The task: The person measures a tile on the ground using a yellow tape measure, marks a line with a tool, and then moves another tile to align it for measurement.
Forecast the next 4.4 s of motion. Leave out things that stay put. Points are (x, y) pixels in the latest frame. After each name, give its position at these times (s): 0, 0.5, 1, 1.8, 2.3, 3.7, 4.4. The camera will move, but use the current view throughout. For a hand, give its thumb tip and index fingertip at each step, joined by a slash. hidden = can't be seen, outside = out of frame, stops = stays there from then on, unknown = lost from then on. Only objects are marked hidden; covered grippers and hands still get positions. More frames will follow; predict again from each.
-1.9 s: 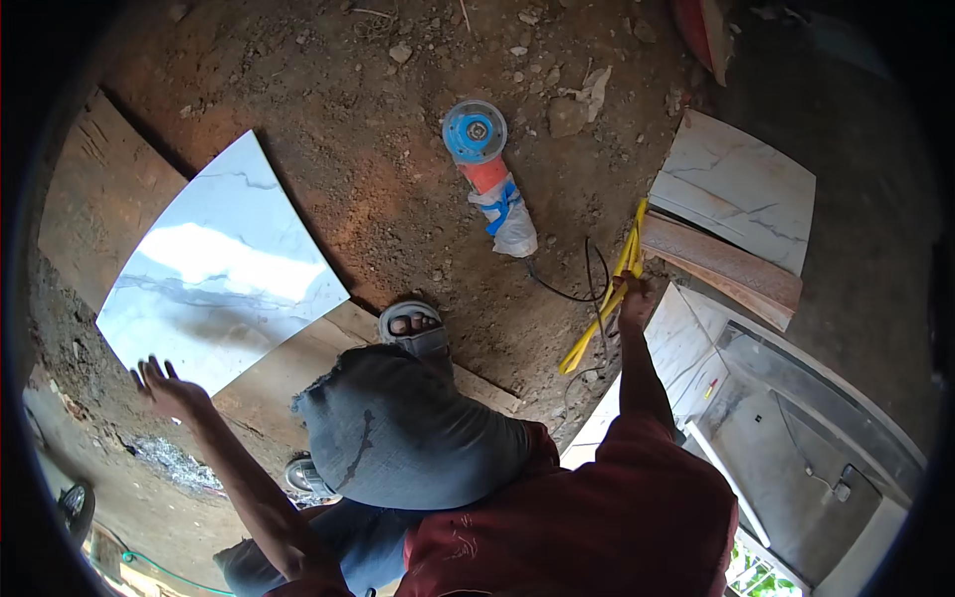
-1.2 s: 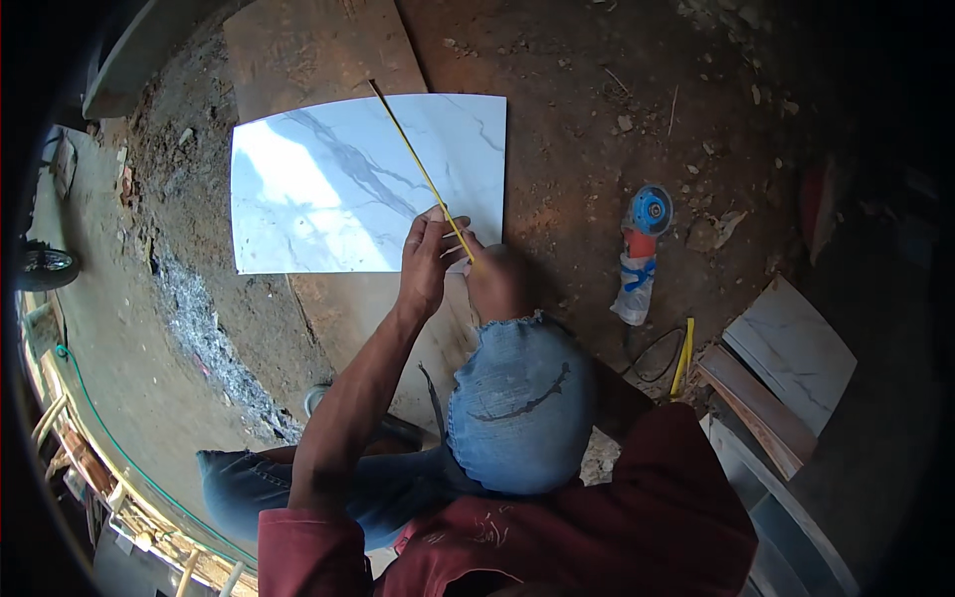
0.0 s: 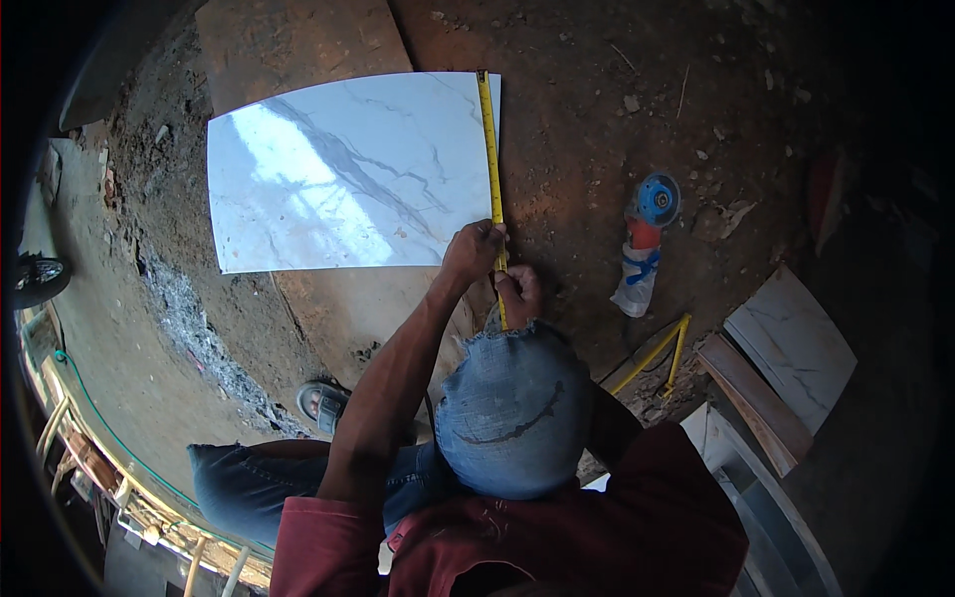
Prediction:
yellow tape measure: (494, 179) (486, 202) (480, 208) (476, 204) (490, 199) (231, 294) (159, 340)
left hand: (501, 221)/(500, 238) (490, 259)/(489, 271) (480, 271)/(484, 284) (489, 270)/(499, 277) (499, 266)/(510, 274) (176, 223)/(185, 220) (131, 239)/(143, 245)
right hand: (499, 271)/(504, 274) (490, 285)/(493, 290) (504, 278)/(504, 277) (484, 188)/(485, 186) (479, 179)/(483, 176) (438, 350)/(432, 344) (416, 194)/(410, 166)

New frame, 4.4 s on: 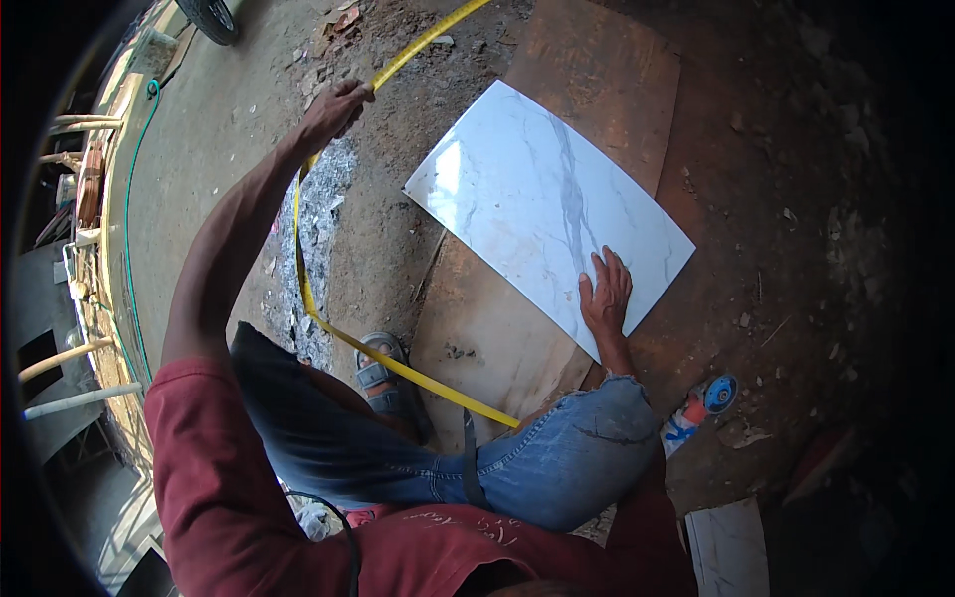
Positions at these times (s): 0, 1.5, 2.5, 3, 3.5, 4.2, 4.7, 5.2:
yellow tape measure: (303, 176) (411, 193) (405, 173) (366, 156) (407, 171) (410, 142) (468, 219) outside
rectangular white marble tile: (552, 212) (552, 212) (552, 212) (555, 213) (554, 215) (563, 120) (584, 127) (584, 127)
left hand: (372, 83)/(370, 97) (401, 201)/(399, 206) (393, 189)/(394, 195) (367, 160)/(370, 164) (404, 185)/(406, 188) (406, 147)/(411, 151) (538, 136)/(540, 151) (751, 584)/(699, 566)
right hand: (587, 274)/(598, 253) (586, 273)/(597, 251) (584, 269)/(594, 249) (635, 289)/(652, 276) (598, 339)/(613, 327) (650, 233)/(652, 220) (600, 393)/(598, 380) outside

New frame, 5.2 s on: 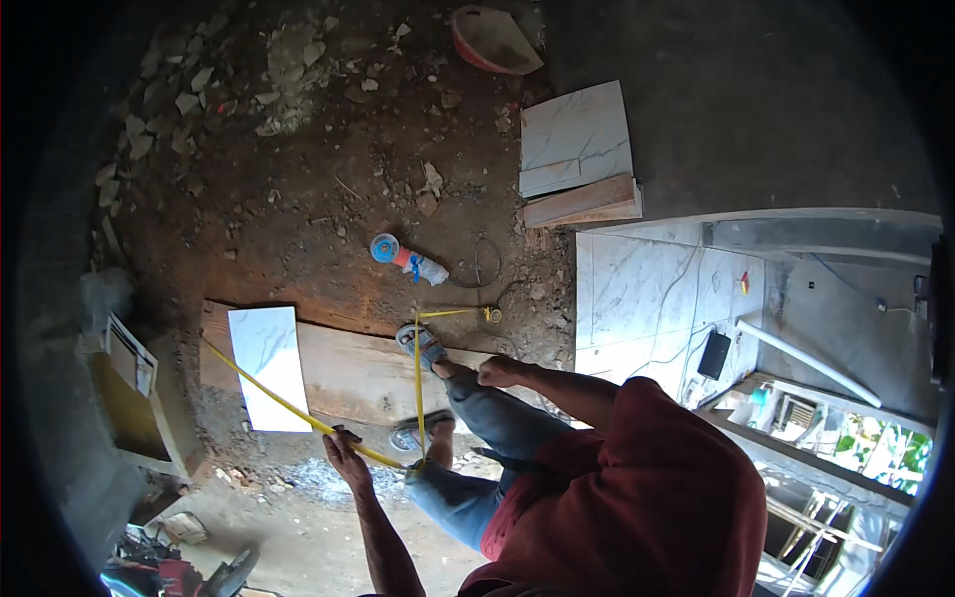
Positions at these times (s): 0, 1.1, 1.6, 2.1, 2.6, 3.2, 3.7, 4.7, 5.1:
yellow tape measure: (358, 446) (402, 534) (479, 432) (551, 355) (559, 343) (562, 349) (563, 328) (566, 336) (568, 339)
left hand: (333, 431)/(343, 427) (348, 567)/(350, 549) (434, 476)/(428, 468) (533, 380)/(517, 388) (546, 365)/(535, 371) (551, 376)/(543, 376) (555, 345)/(544, 348) (554, 355)/(546, 366) (558, 357)/(552, 368)
right hand: (480, 381)/(485, 378) (596, 349)/(596, 347) (627, 196)/(623, 196) (608, 203)/(596, 191) (609, 203)/(609, 198) (617, 210)/(610, 197) (606, 183)/(607, 167) (560, 176)/(560, 173) (562, 188)/(559, 178)

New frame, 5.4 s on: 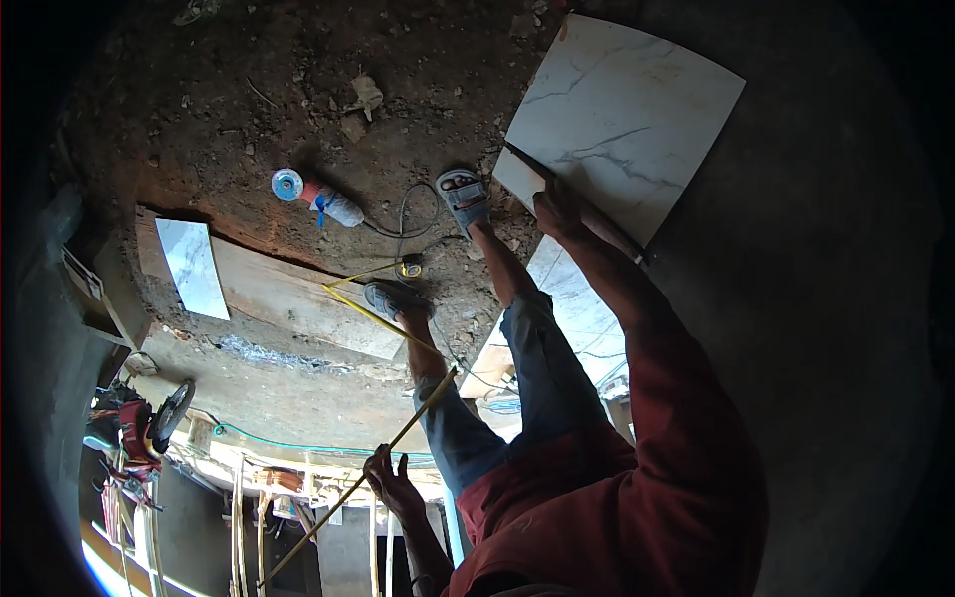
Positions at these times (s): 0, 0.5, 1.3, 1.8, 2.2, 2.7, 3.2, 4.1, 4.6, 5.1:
yellow tape measure: (406, 427) (408, 421) (408, 429) (398, 439) (392, 468) (370, 507) (385, 581) outside (329, 562) (270, 469)
large white marble tile with stained corner: (624, 119) (624, 119) (623, 115) (590, 87) (571, 91) (458, 257) (331, 328) (312, 332) (268, 347) (259, 320)
left hand: (370, 464)/(375, 450) (370, 458)/(376, 443) (381, 459)/(386, 442) (378, 470)/(385, 452) (377, 503)/(376, 488) (370, 529)/(366, 522) (381, 596)/(374, 593) outside (316, 570)/(315, 564) (277, 477)/(282, 473)
right hand: (543, 206)/(545, 200) (558, 196)/(563, 181) (674, 163)/(696, 147) (605, 103)/(608, 105) (606, 105)/(611, 94) (526, 319)/(527, 268) (341, 409)/(336, 366) (300, 377)/(301, 350) (260, 387)/(259, 364) (268, 358)/(271, 343)

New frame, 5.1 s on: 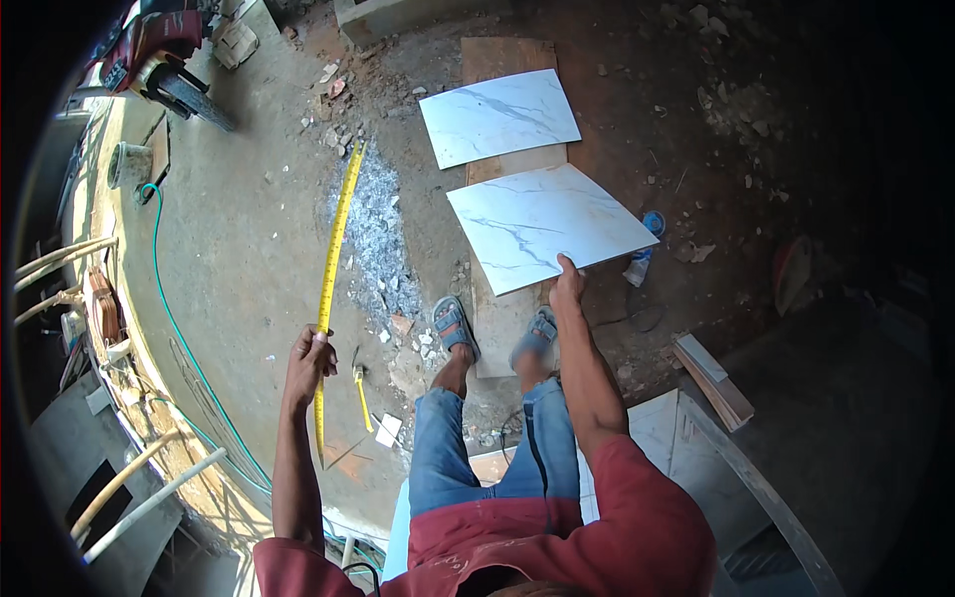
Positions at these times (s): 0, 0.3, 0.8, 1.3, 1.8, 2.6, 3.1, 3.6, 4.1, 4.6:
yellow tape measure: (325, 306) (414, 298) (433, 279) (460, 270) (456, 242) (455, 181) (446, 181) stops
large white marble tile with stained corner: (548, 224) (554, 260) (519, 253) (512, 225) stops
left hand: (321, 328)/(328, 335) (405, 317)/(407, 324) (425, 287)/(425, 295) (447, 280)/(446, 287) (445, 248)/(443, 254) (439, 186)/(436, 188) (428, 185)/(425, 187) stops
right hand: (559, 253)/(565, 250) (554, 325)/(560, 314) (535, 317)/(528, 318) (522, 300)/(516, 303) (543, 240)/(544, 226) (530, 155)/(528, 151) (534, 152)/(533, 148) (529, 156)/(527, 152) stops

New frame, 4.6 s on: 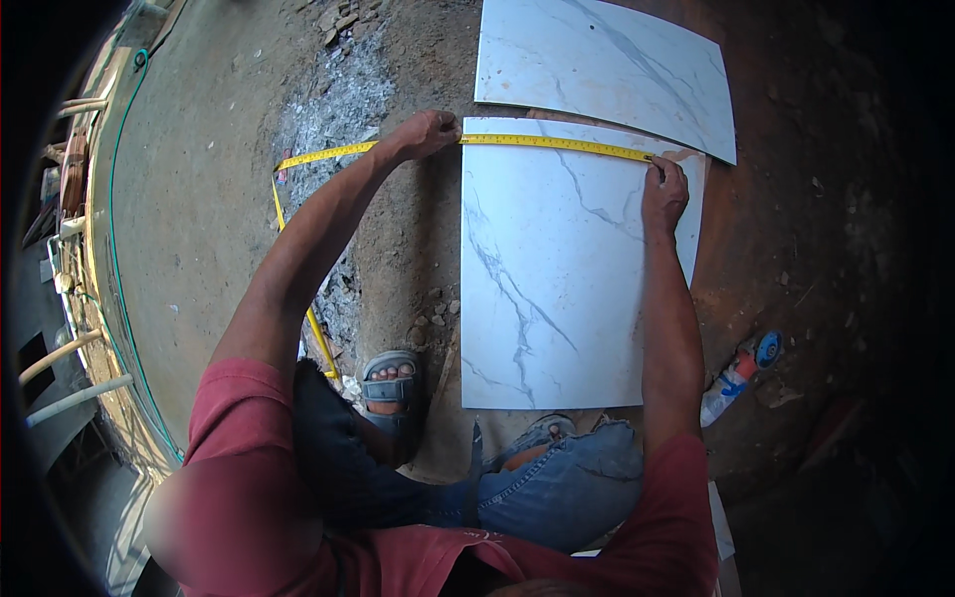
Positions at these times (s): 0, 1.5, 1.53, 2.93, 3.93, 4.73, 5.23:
yellow tape measure: (495, 139) (495, 140) (495, 140) (496, 140) (495, 139) (495, 139) (504, 115)
right hand: (656, 163)/(655, 155) (651, 165)/(652, 160) (651, 166)/(653, 160) (650, 161)/(648, 154) (648, 160)/(646, 151) (647, 156)/(646, 150) (685, 124)/(681, 116)

